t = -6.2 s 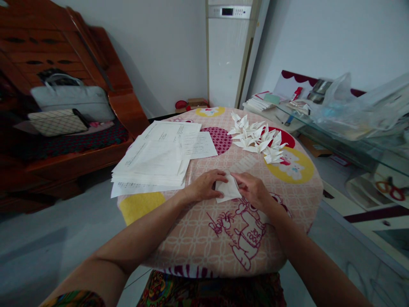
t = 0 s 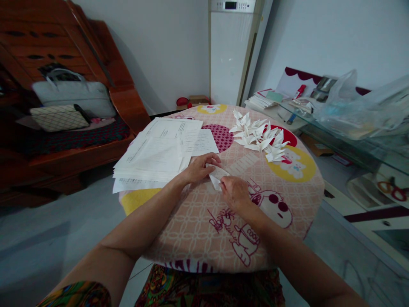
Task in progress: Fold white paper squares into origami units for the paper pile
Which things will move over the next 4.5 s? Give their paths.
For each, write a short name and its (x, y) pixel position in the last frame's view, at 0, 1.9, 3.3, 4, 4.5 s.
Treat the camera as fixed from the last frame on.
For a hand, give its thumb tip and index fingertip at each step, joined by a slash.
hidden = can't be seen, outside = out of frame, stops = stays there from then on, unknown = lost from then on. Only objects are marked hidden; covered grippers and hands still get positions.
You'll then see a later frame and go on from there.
left hand: (212, 170)/(220, 166) (213, 177)/(218, 178) (208, 169)/(210, 170) (210, 168)/(212, 167) (212, 171)/(214, 172)
right hand: (222, 184)/(222, 186) (219, 189)/(218, 193) (229, 191)/(223, 183) (228, 194)/(226, 193) (223, 199)/(219, 196)

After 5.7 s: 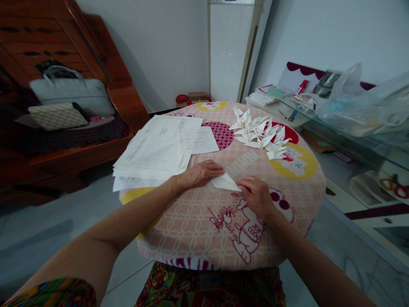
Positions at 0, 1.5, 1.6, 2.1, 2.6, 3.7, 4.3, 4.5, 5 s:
small folded white origami paper: (226, 182) (215, 177) (215, 176) (214, 175) (214, 175) (215, 174) (221, 181) (220, 179) (219, 176)
left hand: (215, 176)/(226, 175) (207, 168)/(214, 170) (206, 168)/(213, 170) (203, 167)/(209, 168) (202, 169)/(206, 169) (208, 164)/(215, 158) (220, 195)/(226, 175) (216, 190)/(221, 170) (203, 166)/(214, 159)
right hand: (242, 185)/(236, 186) (219, 193)/(214, 185) (218, 193)/(213, 184) (217, 194)/(214, 184) (215, 195)/(211, 182) (215, 195)/(212, 182) (223, 202)/(221, 186) (227, 205)/(225, 189) (231, 206)/(227, 190)

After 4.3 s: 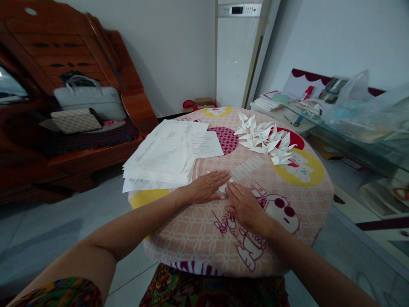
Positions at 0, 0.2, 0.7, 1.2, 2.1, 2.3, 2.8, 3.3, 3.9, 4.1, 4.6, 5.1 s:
small folded white origami paper: (225, 185) (224, 183) (224, 180) (223, 182) (221, 182) (220, 182) (221, 181) (217, 179) (217, 178) (216, 177) (217, 177) (222, 179)
left hand: (224, 199)/(230, 179) (221, 193)/(226, 174) (208, 170)/(219, 163) (215, 176)/(218, 178) (210, 172)/(213, 175) (212, 173)/(212, 175) (214, 173)/(213, 175) (213, 173)/(213, 174) (208, 174)/(212, 170) (206, 171)/(211, 169) (208, 170)/(214, 166) (220, 182)/(223, 178)
right hand: (227, 206)/(225, 190) (231, 209)/(229, 193) (235, 211)/(231, 194) (231, 193)/(231, 198) (231, 187)/(226, 183) (231, 186)/(226, 183) (228, 187)/(223, 186) (225, 191)/(215, 183) (224, 191)/(216, 183) (224, 191)/(215, 183) (224, 191)/(215, 183) (230, 199)/(218, 187)

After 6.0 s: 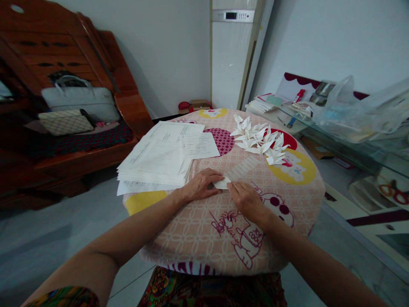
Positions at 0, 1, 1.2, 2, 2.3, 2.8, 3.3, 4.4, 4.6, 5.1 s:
small folded white origami paper: (222, 183) (231, 191) (231, 191) (232, 194) (232, 193) (232, 192) (234, 191) (232, 190) (230, 190) (227, 185)
left hand: (222, 192)/(226, 180) (221, 190)/(227, 188) (220, 190)/(227, 187) (223, 197)/(227, 198) (222, 197)/(226, 199) (223, 198)/(226, 198) (226, 196)/(236, 190) (227, 194)/(230, 186) (228, 187)/(225, 185) (223, 182)/(219, 185)
right hand: (234, 193)/(226, 186) (246, 184)/(244, 192) (246, 192)/(243, 188) (238, 191)/(236, 191) (241, 188)/(243, 197) (244, 192)/(236, 189) (246, 193)/(239, 191) (238, 182)/(237, 184) (238, 176)/(236, 180) (235, 195)/(225, 195)

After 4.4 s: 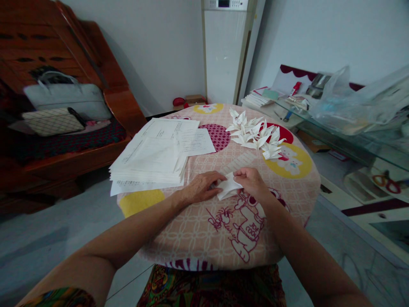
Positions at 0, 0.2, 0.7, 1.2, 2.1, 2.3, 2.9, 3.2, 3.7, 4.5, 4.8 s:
small folded white origami paper: (228, 186) (226, 186) (223, 181) (221, 181) (222, 182) (222, 182) (219, 178) stops
left hand: (223, 190)/(226, 182) (224, 183)/(221, 181) (219, 178)/(215, 181) (212, 176)/(208, 180) (211, 176)/(206, 179) (213, 175)/(208, 179) (212, 172)/(207, 177) (216, 172)/(210, 178) (216, 169)/(211, 175) (218, 170)/(214, 174) (220, 167)/(211, 175)
right hand: (234, 178)/(233, 179) (234, 171)/(232, 176) (232, 191)/(222, 191) (229, 189)/(221, 189) (228, 176)/(226, 176) (227, 175)/(225, 176) (217, 190)/(219, 191) (218, 196)/(217, 197) (217, 196)/(216, 196) (218, 192)/(217, 196) (218, 190)/(218, 193)

